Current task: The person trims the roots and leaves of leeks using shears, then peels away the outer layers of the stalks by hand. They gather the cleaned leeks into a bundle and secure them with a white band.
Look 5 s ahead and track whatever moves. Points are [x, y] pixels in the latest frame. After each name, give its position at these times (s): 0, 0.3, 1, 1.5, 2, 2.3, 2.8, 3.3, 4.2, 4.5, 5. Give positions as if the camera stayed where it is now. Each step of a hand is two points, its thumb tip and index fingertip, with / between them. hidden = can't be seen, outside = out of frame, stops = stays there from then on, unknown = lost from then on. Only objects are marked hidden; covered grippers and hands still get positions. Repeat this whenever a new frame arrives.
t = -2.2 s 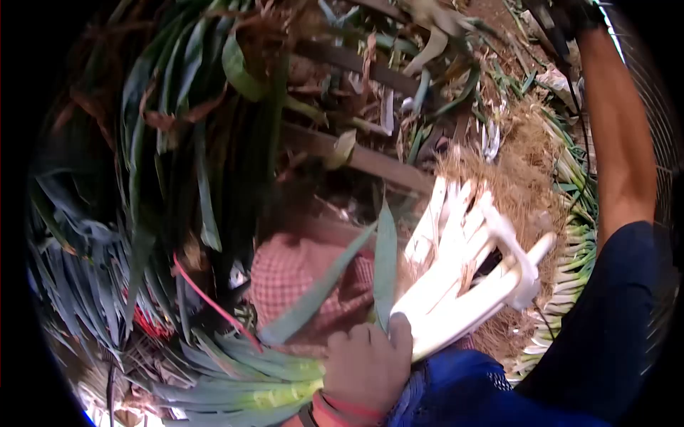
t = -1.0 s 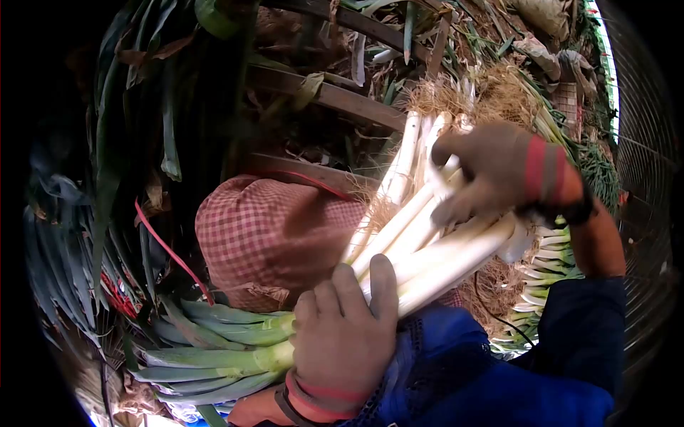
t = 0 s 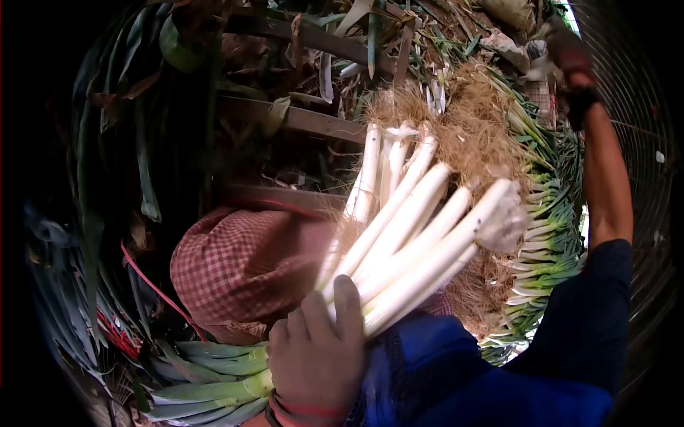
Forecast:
bunch of peeled leeks: [366, 280] [365, 283] [373, 286] [381, 269] [368, 257] [335, 282] [351, 290] [341, 272] [326, 264] [331, 264] [311, 258]
pale strip of leek skin: [502, 224] [501, 228] [502, 225] [523, 122] hidden hidden hidden hidden hidden hidden hidden
left hand: [333, 312]/[334, 278] [339, 321]/[341, 283] [342, 317]/[337, 280] [365, 312]/[335, 270] [360, 321]/[313, 269] [353, 331]/[277, 280] [354, 326]/[296, 284] [359, 340]/[287, 296] [352, 334]/[276, 292] [358, 337]/[282, 295] [328, 330]/[255, 286]
right hand: [528, 29]/[536, 14] [401, 157]/[416, 136] [511, 164]/[519, 161] [534, 95]/[530, 99] [482, 120]/[473, 107] [372, 247]/[353, 225] [384, 193]/[403, 161] [478, 20]/[477, 26] [376, 182]/[371, 142] [354, 132]/[356, 124] [359, 144]/[360, 128]

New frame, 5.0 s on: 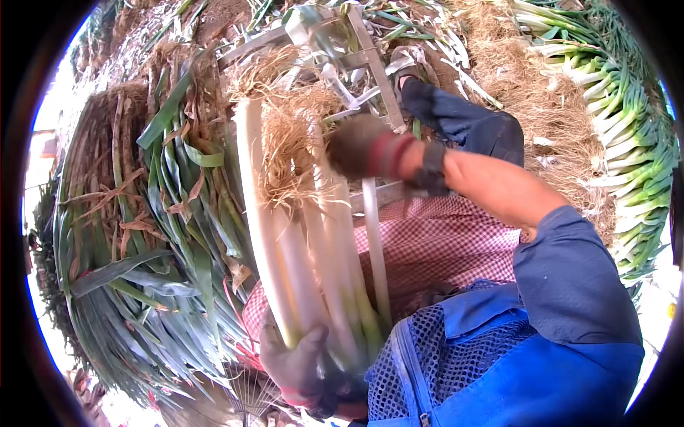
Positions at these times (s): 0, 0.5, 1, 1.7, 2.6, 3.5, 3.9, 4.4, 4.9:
bunch of peeled leeks: [312, 272] [316, 278] [319, 275] [364, 283] [390, 266] [381, 264] [375, 262] [373, 256] [348, 264]
left hand: [319, 325]/[282, 299] [322, 326]/[283, 299] [321, 324]/[280, 294] [357, 315]/[288, 265] [373, 250]/[329, 212] [369, 262]/[324, 218] [360, 265]/[319, 218] [339, 271]/[301, 218] [400, 329]/[299, 255]
right hand: [336, 162]/[338, 145] outside [366, 198]/[385, 205] [408, 220]/[387, 220] [447, 210]/[427, 182] outside [469, 250]/[469, 226] [398, 291]/[374, 195] [323, 270]/[358, 192]

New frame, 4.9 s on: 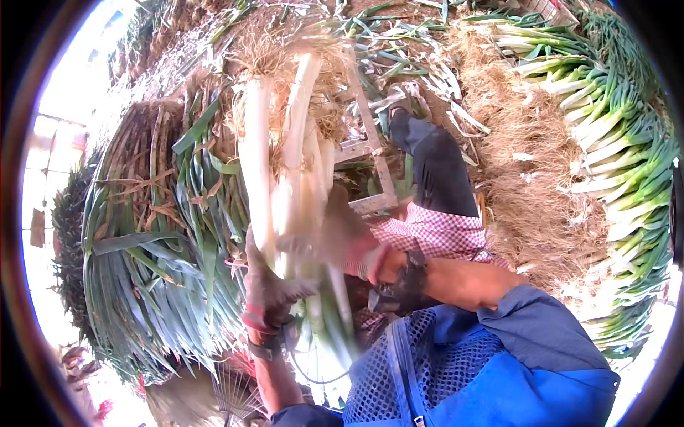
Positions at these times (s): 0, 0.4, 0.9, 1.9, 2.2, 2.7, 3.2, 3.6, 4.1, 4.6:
bunch of peeled leeks: [299, 230] [306, 232] [311, 235] [314, 260] [313, 262] [314, 262] [315, 261] [313, 259] [314, 257] [307, 256]
withered brown leek leaf: hidden hidden hidden [292, 332] [292, 329] [295, 335] [268, 336] [192, 392] hidden hidden
left hand: [333, 287]/[266, 217] [328, 267]/[266, 223] [332, 262]/[267, 222] [406, 309]/[390, 277] [309, 311]/[294, 307] [266, 355]/[264, 360] [254, 355]/[258, 357] [220, 408]/[215, 405] [427, 243]/[436, 233] [356, 239]/[368, 224]
right hand: [282, 232]/[317, 185] [336, 219]/[336, 194] [393, 61]/[399, 66] [258, 212]/[288, 186] stops

